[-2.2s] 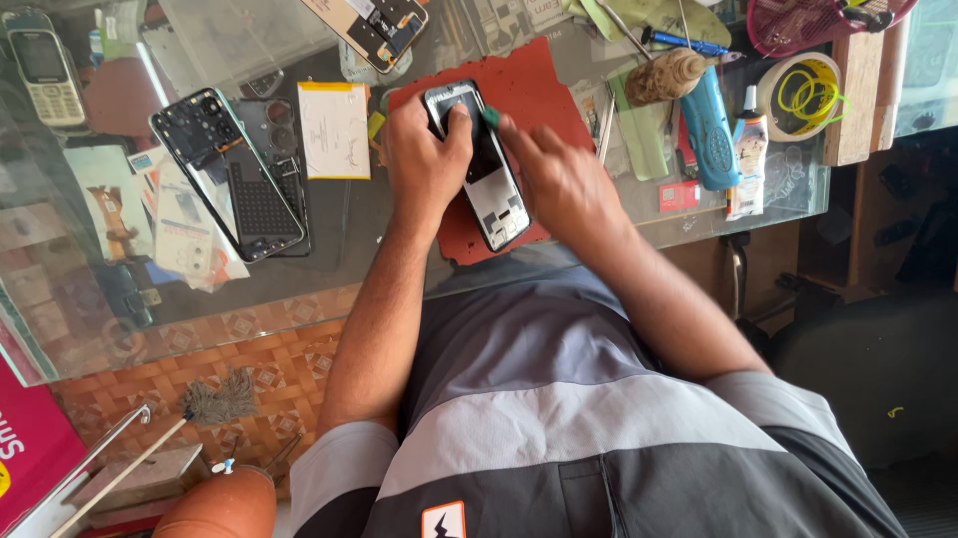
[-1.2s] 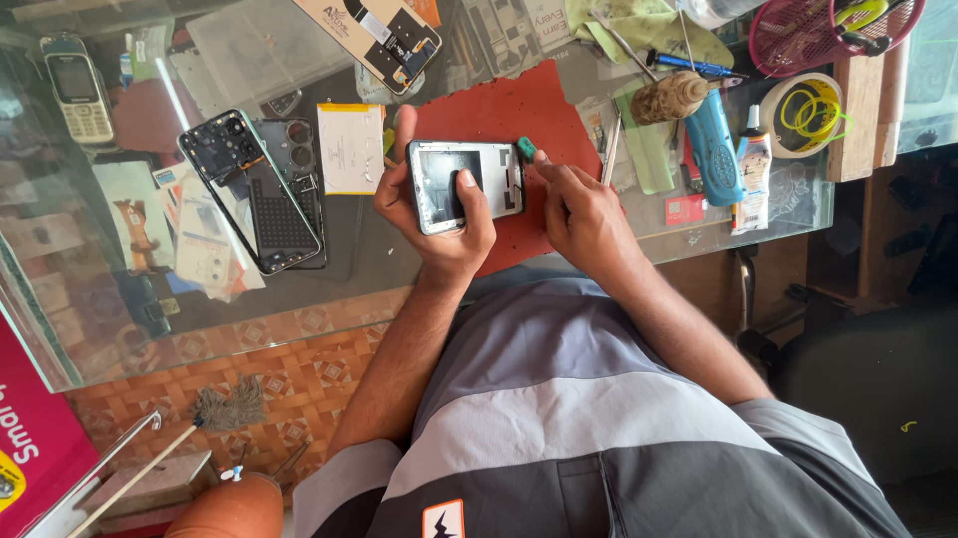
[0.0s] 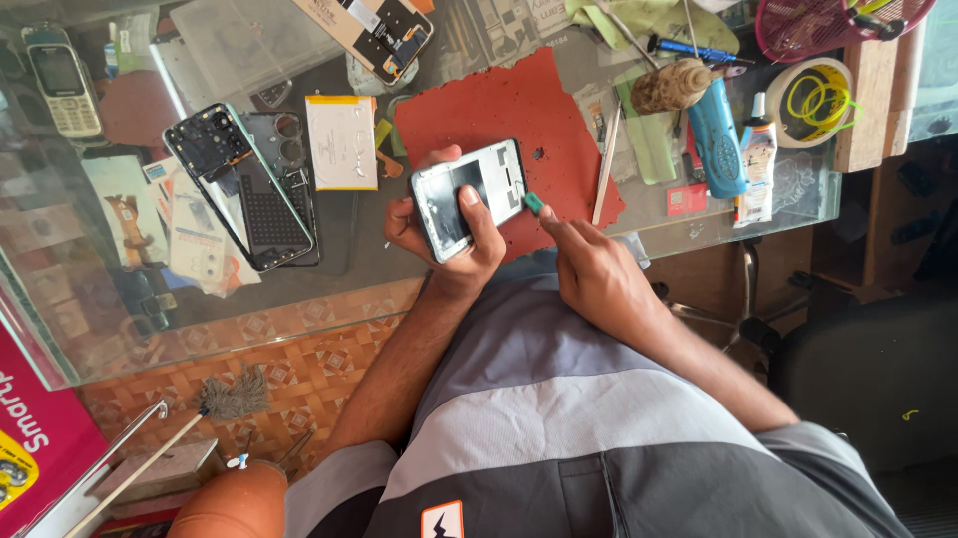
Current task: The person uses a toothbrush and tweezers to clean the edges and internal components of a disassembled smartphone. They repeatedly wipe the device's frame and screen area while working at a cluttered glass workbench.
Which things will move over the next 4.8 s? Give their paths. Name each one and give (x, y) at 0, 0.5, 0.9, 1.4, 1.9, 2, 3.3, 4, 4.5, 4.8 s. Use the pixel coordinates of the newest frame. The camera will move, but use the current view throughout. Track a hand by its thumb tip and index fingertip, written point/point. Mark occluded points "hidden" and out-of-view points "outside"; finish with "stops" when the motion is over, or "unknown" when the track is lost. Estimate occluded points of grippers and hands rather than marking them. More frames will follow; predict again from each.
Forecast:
smartphone mid-frame with silver plate: (470, 199) (487, 197) (490, 200) (490, 200) (492, 197) (493, 198) (484, 182) stops
green toothbrush: (537, 208) (517, 123) (502, 119) (521, 192) (516, 169) (531, 216) (558, 242) (529, 211) stops
metal tweezers: (606, 164) (606, 164) (606, 164) (606, 164) (606, 164) (606, 164) (606, 164) (618, 146) (539, 114) (531, 116)
left hand: (471, 188)/(421, 188) (475, 146)/(468, 132) (477, 145)/(472, 140) (477, 146)/(473, 143) (479, 141)/(473, 140) (479, 141)/(474, 141) (464, 126)/(459, 122) (469, 136)/(463, 134) stops
right hand: (564, 246)/(542, 205) (550, 163)/(525, 126) (527, 162)/(509, 127) (553, 233)/(529, 193) (544, 213)/(522, 170) (563, 257)/(536, 215) (591, 267)/(563, 228) (611, 142)/(617, 120) (547, 146)/(522, 84) (565, 143)/(538, 94)

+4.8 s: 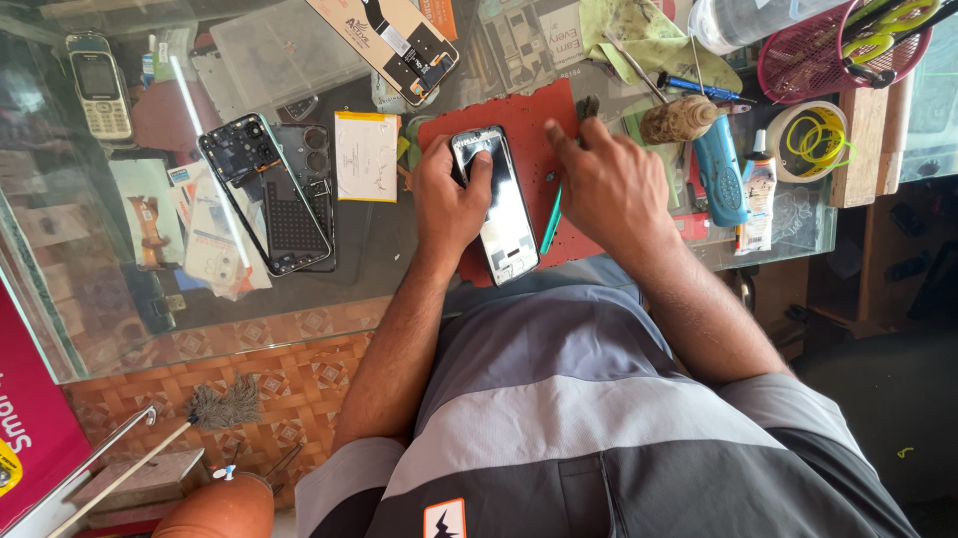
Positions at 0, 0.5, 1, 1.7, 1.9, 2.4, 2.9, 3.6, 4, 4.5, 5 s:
green toothbrush: (555, 209) (555, 209) (555, 209) (555, 209) (555, 209) (555, 209) (555, 209) (555, 209) (555, 209) (604, 156) (624, 156)
left hand: (484, 154)/(480, 150) (485, 153)/(483, 150) (486, 153)/(481, 154) (487, 155)/(481, 158) (488, 155)/(482, 158) (490, 152)/(485, 153) (494, 152)/(486, 153) (492, 146)/(482, 155) (490, 147)/(478, 157) (485, 148)/(484, 131) (491, 146)/(485, 145)
right hand: (574, 167)/(551, 120) (535, 159)/(513, 129) (524, 160)/(518, 132) (526, 169)/(509, 126) (524, 161)/(512, 124) (522, 148)/(523, 146) (527, 167)/(527, 168) (567, 244)/(542, 226) (587, 248)/(575, 243) (612, 171)/(617, 149) (542, 148)/(522, 120)

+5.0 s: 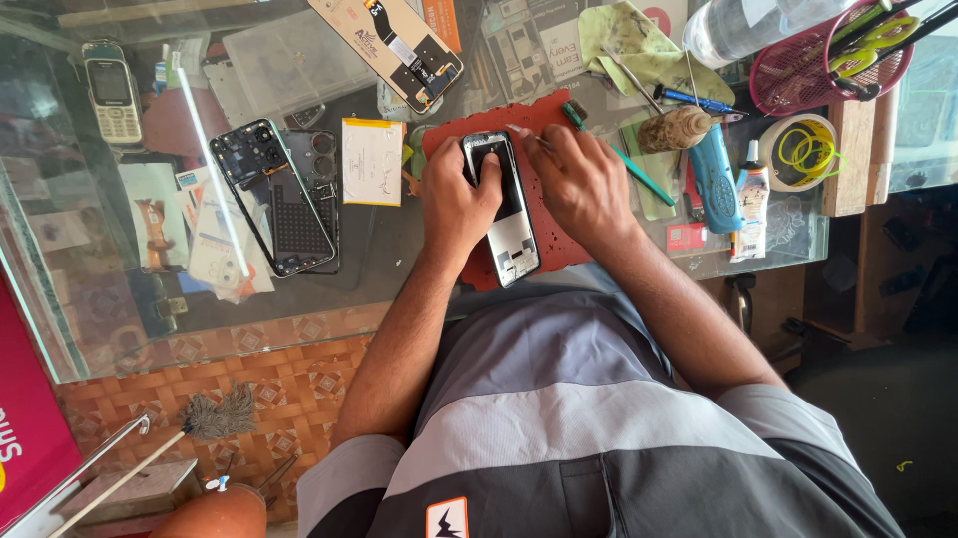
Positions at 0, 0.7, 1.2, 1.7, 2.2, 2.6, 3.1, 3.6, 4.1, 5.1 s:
metal tweezers: (536, 140) (523, 142) (516, 138) hidden hidden hidden hidden hidden (575, 168) (577, 180)
right hand: (543, 157)/(523, 130) (539, 172)/(518, 137) (530, 169)/(514, 138) (528, 176)/(510, 135) (538, 161)/(522, 143) (540, 172)/(525, 157) (557, 208)/(538, 195) (580, 281)/(562, 273) (596, 191)/(577, 154) (567, 214)/(562, 167)

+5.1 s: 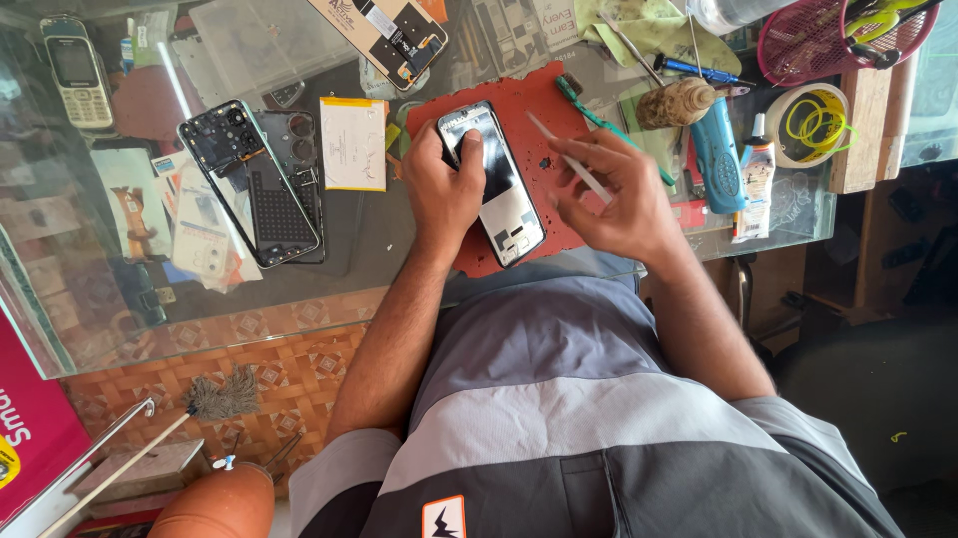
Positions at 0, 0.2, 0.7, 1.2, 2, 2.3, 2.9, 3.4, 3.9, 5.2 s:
metal tweezers: (572, 158) (588, 166) (574, 190) (564, 203) (563, 206) (563, 208) (549, 206) (538, 183) (542, 170) (528, 168)
left hand: (473, 131)/(470, 125) (478, 129)/(471, 128) (483, 149)/(464, 94) (480, 145)/(467, 99) (480, 148)/(470, 103) (481, 149)/(471, 103) stops
right hand: (562, 194)/(556, 145) (551, 181)/(552, 147) (549, 188)/(549, 162) (537, 179)/(539, 173) (540, 180)/(541, 174) (538, 181)/(540, 175) (526, 177)/(531, 171) (516, 159)/(523, 154) (512, 144)/(523, 144) (508, 147)/(519, 144)

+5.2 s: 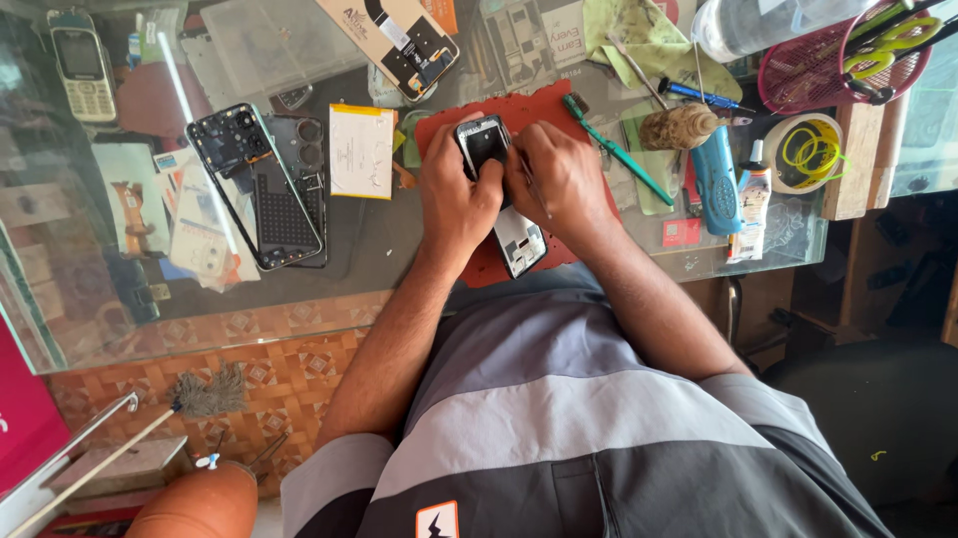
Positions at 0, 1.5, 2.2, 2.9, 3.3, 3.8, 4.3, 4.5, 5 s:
smartphone mid-frame with silver plate: (504, 197) (504, 188) (494, 182) (477, 179) (489, 199) stops
metal tweezers: (530, 179) (530, 183) (610, 282) (575, 187) stops
small brown-stained nozzle bottle: (677, 129) (677, 129) (677, 129) (677, 129) (652, 131) (558, 190) (553, 186) (557, 185) (577, 228)
left hand: (488, 158)/(480, 119) (487, 148)/(481, 110) (477, 145)/(471, 108) (458, 139)/(445, 123) (482, 150)/(476, 136) stops
right hand: (511, 157)/(522, 156) (518, 152)/(526, 148) (566, 247)/(577, 250) (642, 161)/(707, 131) (624, 133)/(665, 91) (543, 195)/(555, 148) (542, 194)/(554, 147) (544, 191)/(559, 146) (563, 237)/(576, 196)

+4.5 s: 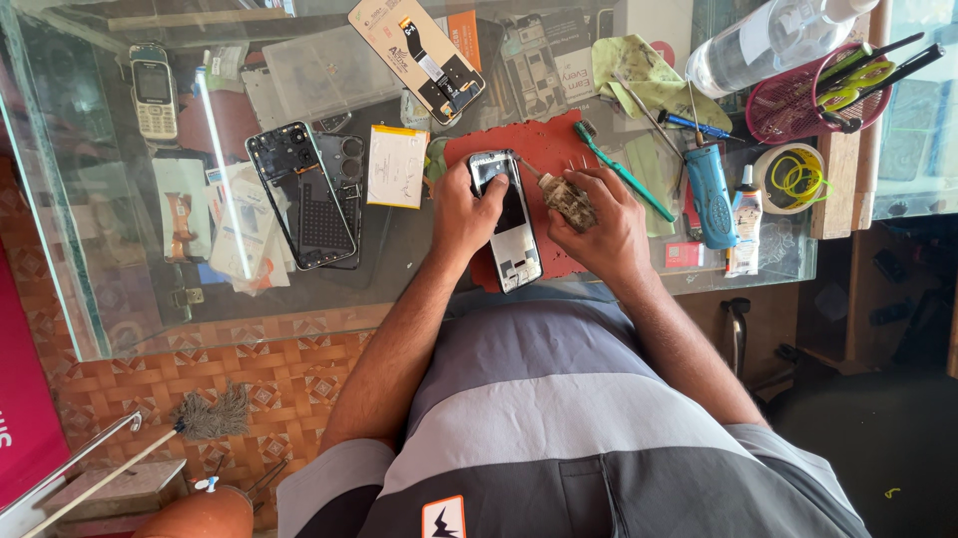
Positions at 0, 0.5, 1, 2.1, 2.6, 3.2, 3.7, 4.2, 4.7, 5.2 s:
smartphone mid-frame with silver plate: (507, 220) (507, 219) (482, 178) (474, 182) (495, 225) (499, 223) (499, 223) (499, 218) (475, 171) (481, 182)
green toothbrush: (624, 172) (624, 172) (624, 172) (624, 172) (624, 172) (517, 183) (548, 220) (557, 238) (578, 226) (563, 226)
small brown-stained nozzle bottle: (569, 202) (587, 242) (600, 288) (677, 144) (656, 126) stops
left hand: (501, 175)/(499, 166) (502, 176)/(499, 167) (466, 146)/(453, 121) (453, 161)/(435, 133) (487, 182)/(482, 165) (490, 177)/(488, 167) (490, 177)/(485, 170) (490, 174)/(486, 165) (449, 148)/(436, 123) (462, 166)/(446, 134)
right hand: (555, 213)/(569, 172) (572, 256)/(585, 218) (586, 306)/(592, 261) (659, 162)/(703, 140) (638, 184)/(654, 161) (548, 221)/(528, 177) (577, 262)/(555, 221) (580, 276)/(556, 231) (587, 265)/(577, 223) (574, 268)/(561, 225)

